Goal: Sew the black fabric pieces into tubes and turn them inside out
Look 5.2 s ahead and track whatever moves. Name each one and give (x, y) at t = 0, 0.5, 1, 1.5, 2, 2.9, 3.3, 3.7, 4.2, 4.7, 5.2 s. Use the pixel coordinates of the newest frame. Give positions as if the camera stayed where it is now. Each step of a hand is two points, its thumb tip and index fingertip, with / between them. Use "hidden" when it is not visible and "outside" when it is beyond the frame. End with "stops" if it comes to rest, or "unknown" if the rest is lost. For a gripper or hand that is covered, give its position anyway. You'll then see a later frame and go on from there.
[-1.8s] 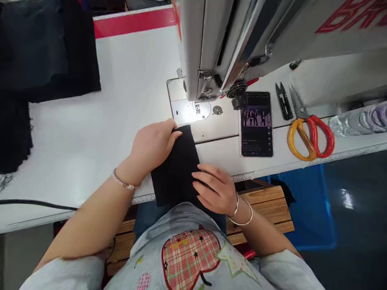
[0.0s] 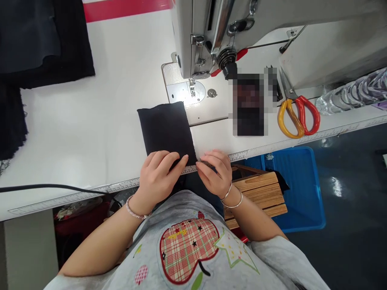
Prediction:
left hand: (178, 163)/(188, 157) (176, 161)/(187, 153) (174, 160)/(186, 153) (176, 159)/(189, 153) (179, 162)/(187, 152) (178, 156)/(183, 153) (176, 142)/(185, 132) (175, 141)/(177, 132) (163, 108)/(163, 102) (170, 106)/(165, 110) (171, 105)/(167, 111)
right hand: (200, 166)/(194, 167) (193, 167)/(191, 167) (193, 167)/(189, 165) (195, 167)/(190, 165) (201, 168)/(194, 165) (190, 156)/(186, 154) (189, 156)/(184, 154) (188, 158)/(182, 156) (191, 158)/(185, 156) stops

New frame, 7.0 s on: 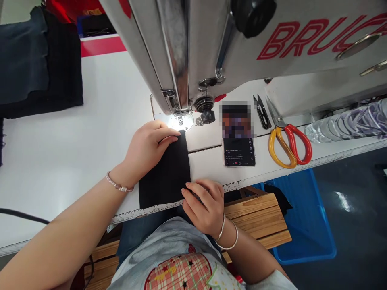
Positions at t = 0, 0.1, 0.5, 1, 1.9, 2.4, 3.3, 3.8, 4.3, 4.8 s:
small folded black fabric piece: (164, 168) (165, 167) (165, 164) (165, 160) (164, 158) (165, 158) (164, 150) (168, 148) stops
left hand: (175, 136)/(179, 136) (175, 135)/(179, 135) (175, 132)/(179, 133) (174, 127)/(178, 129) (175, 126)/(178, 126) (174, 126)/(178, 126) (179, 164)/(186, 160) (175, 159)/(188, 150) (174, 156)/(190, 145) (173, 155)/(181, 151)
right hand: (186, 194)/(182, 191) (187, 193)/(183, 189) (189, 189)/(184, 185) (190, 184)/(183, 180) (190, 182)/(182, 178) (190, 182)/(183, 178) (188, 178)/(183, 173) stops

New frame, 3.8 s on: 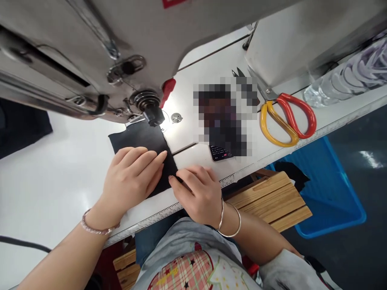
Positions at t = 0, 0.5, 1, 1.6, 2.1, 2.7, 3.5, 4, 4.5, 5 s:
left hand: (158, 166)/(167, 154) (157, 163)/(170, 147) (155, 163)/(162, 156) (157, 170)/(167, 162) (154, 167)/(166, 151) (156, 144)/(169, 141) (156, 152)/(161, 151) (155, 161)/(164, 151) (150, 160)/(142, 149) (148, 160)/(152, 159)

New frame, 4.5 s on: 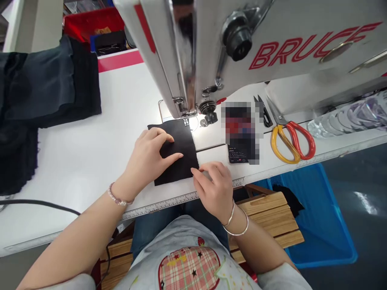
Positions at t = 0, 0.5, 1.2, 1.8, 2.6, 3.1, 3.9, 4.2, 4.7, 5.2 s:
left hand: (178, 152)/(174, 142) (178, 151)/(180, 151) (186, 177)/(189, 167) (188, 177)/(199, 162) (188, 170)/(201, 155) (186, 166)/(196, 151) (183, 164)/(196, 151) (181, 161)/(191, 147) (185, 164)/(195, 147) (174, 162)/(193, 149)
right hand: (198, 173)/(192, 169) (197, 173)/(190, 169) (196, 180)/(194, 176) stops

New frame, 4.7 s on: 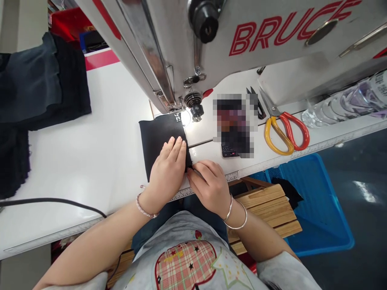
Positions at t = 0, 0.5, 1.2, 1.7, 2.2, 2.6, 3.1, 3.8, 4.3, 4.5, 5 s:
small folded black fabric piece: (165, 147) (168, 145) (169, 144) (167, 145) (168, 146) (166, 144) (163, 135) (163, 135) (163, 135) (161, 134) (160, 133)
left hand: (179, 160)/(188, 142) (167, 159)/(185, 145) (170, 153)/(185, 143) (176, 155)/(187, 142) (181, 152)/(187, 147) (180, 147)/(185, 145) (175, 145)/(181, 131) (181, 163)/(188, 155) (179, 165)/(187, 157) (179, 163)/(185, 159) (178, 165)/(183, 160)
right hand: (191, 176)/(188, 172) (191, 174)/(188, 173) (192, 175)/(188, 173) (192, 177)/(189, 172) (195, 175)/(192, 172) (193, 173)/(190, 171) (190, 166)/(188, 160) (190, 166)/(188, 160) (192, 167)/(189, 160) (196, 163)/(191, 156) (193, 162)/(187, 158)

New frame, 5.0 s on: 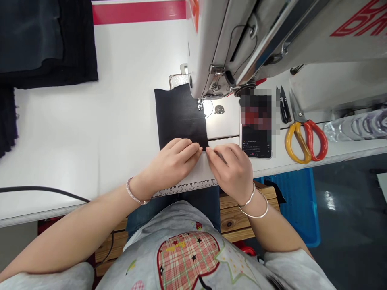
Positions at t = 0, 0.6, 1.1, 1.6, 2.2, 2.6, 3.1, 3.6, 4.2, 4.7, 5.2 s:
small folded black fabric piece: (181, 119) (180, 115) (179, 104) (175, 93) (172, 81) (170, 77) (170, 78) (168, 78) (145, 149) (163, 159) (168, 182)
left hand: (198, 158)/(202, 153) (198, 155)/(202, 151) (196, 140)/(201, 140) (195, 130)/(202, 130) (189, 116)/(189, 126) (185, 113)/(187, 124) (185, 115)/(188, 124) (182, 115)/(190, 121) (186, 176)/(193, 171) (153, 147)/(150, 128) (149, 167)/(143, 164)
right hand: (211, 157)/(205, 151) (210, 152)/(206, 146) (208, 140)/(206, 134) (205, 130)/(205, 125) (203, 123)/(206, 124) (199, 143)/(199, 130) (202, 148)/(200, 136) (203, 147)/(201, 136) (206, 182)/(196, 177) (173, 210)/(172, 190) (183, 206)/(184, 202)

